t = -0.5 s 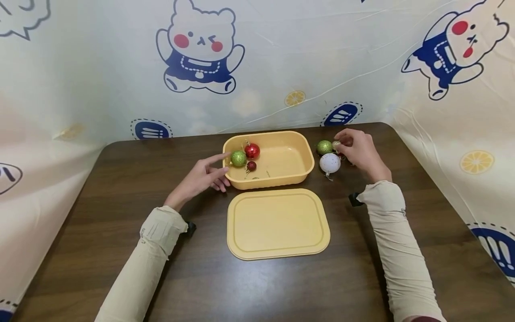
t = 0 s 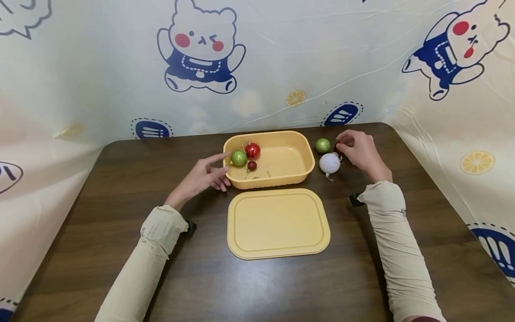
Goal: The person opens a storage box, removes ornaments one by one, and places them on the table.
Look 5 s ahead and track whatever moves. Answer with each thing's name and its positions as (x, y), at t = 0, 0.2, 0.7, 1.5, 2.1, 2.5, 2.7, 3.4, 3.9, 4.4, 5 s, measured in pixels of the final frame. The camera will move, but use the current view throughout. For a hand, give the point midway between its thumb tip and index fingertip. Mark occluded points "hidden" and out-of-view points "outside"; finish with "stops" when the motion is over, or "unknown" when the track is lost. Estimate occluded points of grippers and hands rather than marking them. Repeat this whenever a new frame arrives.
small dark red ornament: (252, 165) (252, 165) (252, 165) (252, 165) (252, 165) (252, 168) (253, 169) (254, 171) (254, 170) (255, 168) (272, 157)
right hand: (331, 143) (330, 141) (309, 141) (270, 150) (243, 167) (243, 169) (243, 170) (244, 173) (244, 170) (245, 167) (262, 158)

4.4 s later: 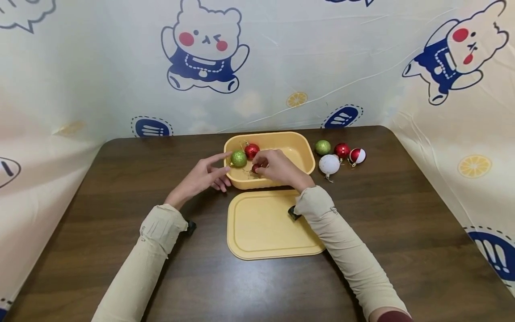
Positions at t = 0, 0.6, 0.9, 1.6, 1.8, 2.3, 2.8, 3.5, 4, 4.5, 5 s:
small dark red ornament: (256, 168) (274, 158) (289, 152) (330, 147) (346, 147) (354, 155) (348, 161) stops
right hand: (246, 168) (264, 158) (278, 153) (321, 146) (335, 146) (345, 154) (343, 157) (340, 150) (335, 149) (316, 151) (283, 154)

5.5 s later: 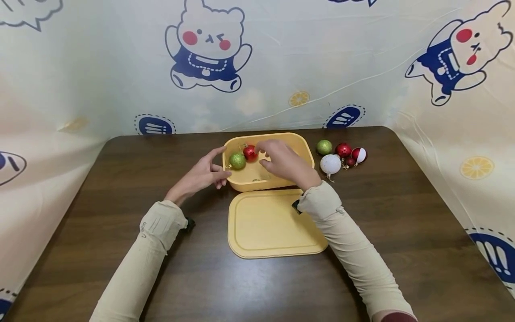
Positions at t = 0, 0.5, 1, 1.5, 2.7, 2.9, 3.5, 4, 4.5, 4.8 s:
green glitter ball ornament: (237, 161) (238, 163) (237, 166) (238, 160) (267, 145) (271, 144) (286, 147) (313, 146) (343, 147) (355, 157)
right hand: (250, 157) (233, 163) (227, 165) (227, 160) (254, 145) (258, 145) (274, 147) (301, 145) (337, 146) (347, 152)

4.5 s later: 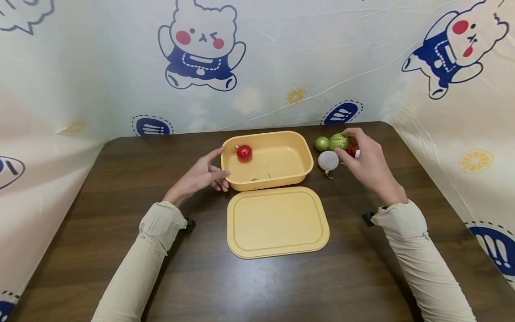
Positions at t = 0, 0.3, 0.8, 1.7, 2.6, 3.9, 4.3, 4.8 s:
green glitter ball ornament: (339, 143) (351, 153) (350, 165) (348, 169) (350, 172) stops
right hand: (333, 143) (343, 149) (342, 164) (340, 168) (339, 169) (254, 139) (239, 152) (232, 158)

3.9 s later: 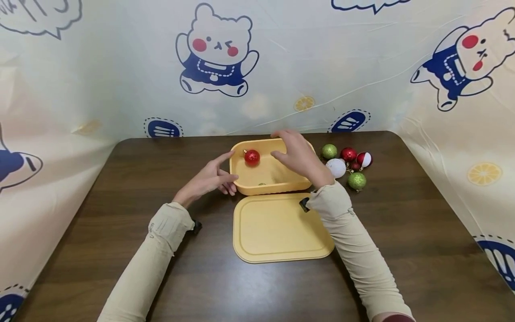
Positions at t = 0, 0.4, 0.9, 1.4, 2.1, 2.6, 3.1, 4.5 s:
shiny red ball ornament: (252, 157) (252, 157) (252, 158) (256, 161) (255, 165) (255, 166) (264, 163) (352, 151)
right hand: (264, 144) (248, 156) (241, 162) (249, 160) (245, 166) (245, 166) (255, 164) (341, 150)

